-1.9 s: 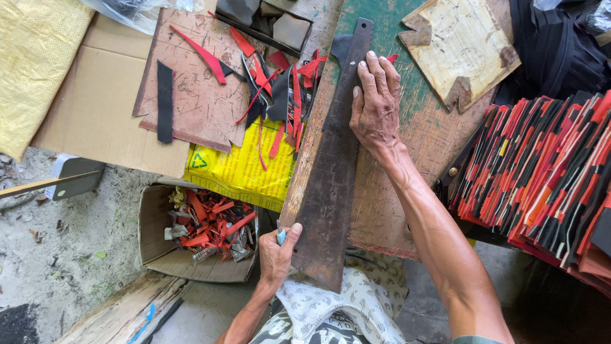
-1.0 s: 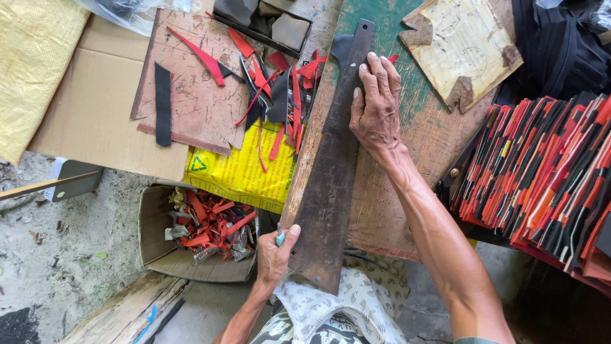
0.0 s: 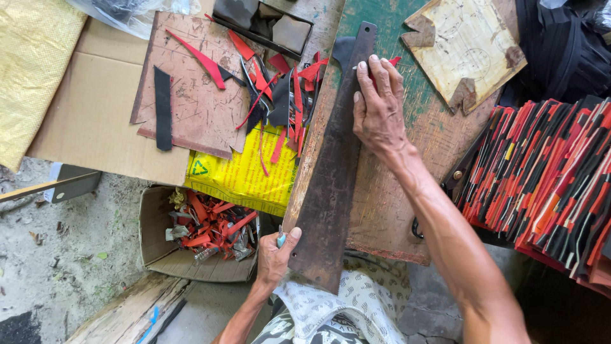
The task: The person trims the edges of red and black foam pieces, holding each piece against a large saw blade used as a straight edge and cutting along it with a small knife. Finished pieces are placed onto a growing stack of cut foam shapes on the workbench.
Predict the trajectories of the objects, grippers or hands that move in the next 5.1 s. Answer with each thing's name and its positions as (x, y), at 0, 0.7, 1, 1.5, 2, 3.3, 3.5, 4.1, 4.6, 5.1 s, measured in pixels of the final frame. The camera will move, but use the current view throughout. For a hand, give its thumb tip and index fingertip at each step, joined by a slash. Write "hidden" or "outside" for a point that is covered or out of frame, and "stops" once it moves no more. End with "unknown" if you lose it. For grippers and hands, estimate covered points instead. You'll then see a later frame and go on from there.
small knife with light blue handle: (282, 240) (278, 240) (278, 240) (273, 240) (333, 85) (352, 58) (346, 76) (335, 109) (319, 152) (269, 57)
left hand: (296, 231)/(282, 255) (293, 232)/(279, 254) (294, 233)/(280, 256) (287, 232)/(283, 247) (334, 90)/(338, 80) (354, 55)/(350, 63) (345, 77)/(343, 82) (337, 110)/(336, 113) (319, 155)/(320, 153) (263, 70)/(267, 57)
right hand: (357, 94)/(362, 62) (337, 134)/(363, 65) (338, 133)/(363, 66) (337, 133)/(365, 65) (345, 130)/(368, 62) (346, 130)/(366, 57) (346, 129)/(366, 57) (342, 130)/(365, 58) (339, 131)/(366, 57) (340, 126)/(365, 54)

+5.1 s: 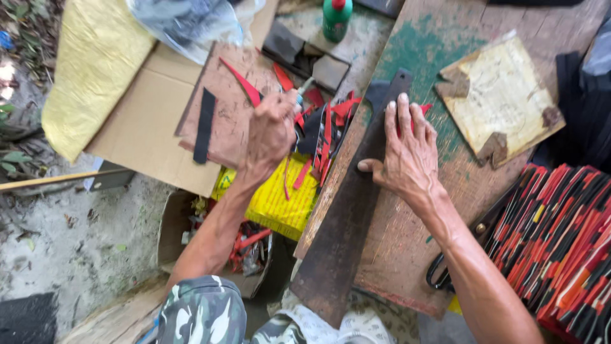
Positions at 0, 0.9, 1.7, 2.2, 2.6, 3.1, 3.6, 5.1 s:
small knife with light blue handle: (299, 97) (284, 79) (351, 117) (378, 105) (378, 107) (372, 120) (359, 150) (375, 114)
left hand: (292, 109)/(297, 97) (282, 74)/(284, 81) (351, 119)/(357, 113) (379, 106)/(381, 104) (380, 105)/(380, 116) (373, 120)/(372, 133) (359, 152)/(360, 155) (375, 115)/(380, 112)

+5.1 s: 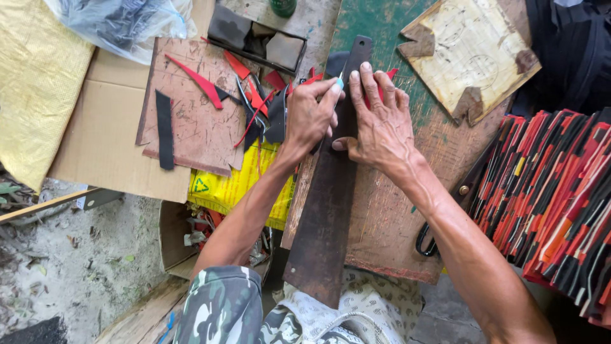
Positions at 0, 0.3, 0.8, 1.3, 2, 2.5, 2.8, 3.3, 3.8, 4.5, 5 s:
small knife with light blue handle: (339, 84) (342, 74) (342, 77) (337, 95) (323, 141) (309, 173) (314, 68) (327, 59) (345, 80) (344, 78) (341, 91)
left hand: (339, 85)/(344, 81) (342, 72)/(348, 81) (343, 73)/(344, 94) (337, 93)/(338, 111) (322, 144)/(324, 143) (309, 182)/(315, 174) (330, 68)/(316, 48) (333, 63)/(329, 41) (347, 81)/(349, 73) (347, 73)/(348, 87) (341, 92)/(340, 109)

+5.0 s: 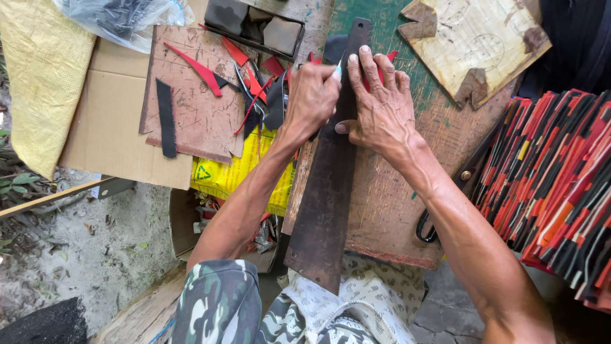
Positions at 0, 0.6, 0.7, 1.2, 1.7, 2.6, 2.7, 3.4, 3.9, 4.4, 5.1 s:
large dark saw blade: (332, 169) (332, 169) (332, 169) (332, 169) (332, 169) (317, 156) (319, 149) (325, 152) (330, 139) (327, 139) (311, 149)
small knife with light blue handle: (337, 73) (313, 158) (312, 160) (331, 44) (245, 145) (256, 232) (257, 221) (263, 199) (265, 198) (261, 204) (253, 202)
wide pointed red and black foam piece: (367, 80) (367, 80) (367, 80) (367, 80) (370, 92) (411, 16) outside (359, 6) outside outside outside
narrow red and black foam piece: hidden hidden hidden hidden hidden outside outside outside outside outside (458, 24)
small black foam offcut: (334, 48) (334, 48) (334, 48) (339, 49) (254, 70) stops
left hand: (337, 73)/(337, 91) (312, 160)/(316, 151) (310, 164)/(313, 162) (343, 55)/(331, 37) (263, 136)/(257, 139) (275, 228)/(269, 232) (276, 218)/(271, 222) (283, 197)/(272, 207) (284, 198)/(269, 209) (281, 204)/(267, 213) (274, 201)/(259, 213)
right hand: (342, 133)/(354, 57) (340, 134)/(354, 57) (339, 138)/(353, 62) (339, 134)/(355, 58) (343, 123)/(365, 62) (435, 30)/(438, 18) (427, 14)/outside (377, 13)/outside outside outside (477, 30)/(473, 29)

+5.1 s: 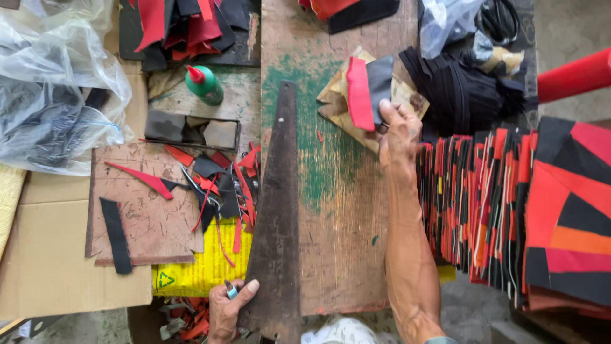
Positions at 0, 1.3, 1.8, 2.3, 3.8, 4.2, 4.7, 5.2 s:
large dark saw blade: (277, 218) (266, 222) (265, 221) (265, 223) (271, 218) stops
narrow red and black foam piece: (369, 92) (365, 108) (361, 113) (362, 114) (370, 113) (367, 119) stops
right hand: (385, 103)/(383, 102) (379, 110)/(410, 87) (374, 118)/(407, 94) (352, 142)/(384, 107) (385, 123)/(395, 113) (381, 131)/(390, 115) (380, 126)/(387, 112) (362, 136)/(389, 102)

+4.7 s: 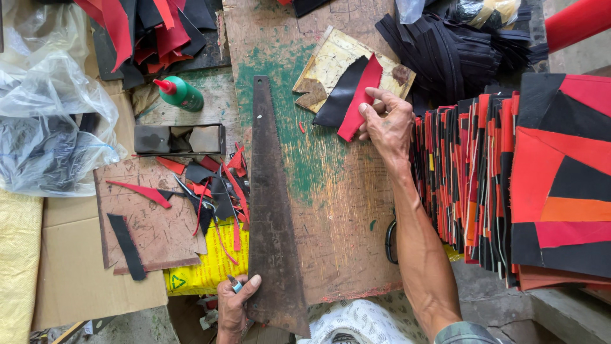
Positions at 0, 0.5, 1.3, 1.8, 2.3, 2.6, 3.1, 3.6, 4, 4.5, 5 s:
large dark saw blade: (269, 211) (270, 211) (272, 213) (279, 223) (306, 241) (306, 253) (298, 254) (297, 259) (296, 262) (307, 258) (307, 257)
small knife with light blue handle: (237, 287) (237, 287) (238, 289) (243, 298) (273, 321) (282, 326) (285, 335) (288, 338) (286, 340) (284, 335) (285, 333)
narrow red and black foam piece: (350, 96) (351, 96) (348, 100) (326, 160) (296, 155) (296, 165) (294, 175) stops
left hand: (256, 277)/(254, 290) (256, 277)/(254, 290) (258, 278)/(254, 292) (261, 287)/(259, 288) (288, 309)/(292, 300) (296, 313)/(303, 308) (294, 318)/(309, 325) (297, 319)/(310, 334) (295, 322)/(310, 335) (294, 314)/(304, 329) (294, 313)/(301, 328)
right hand: (362, 104)/(368, 87) (345, 117)/(369, 77) (348, 121)/(362, 56) (343, 175)/(347, 159) (311, 181)/(318, 165) (308, 190)/(316, 168) (305, 195)/(288, 158) (306, 208)/(291, 172) (303, 216)/(291, 181) (303, 194)/(300, 163) (299, 186)/(292, 158)

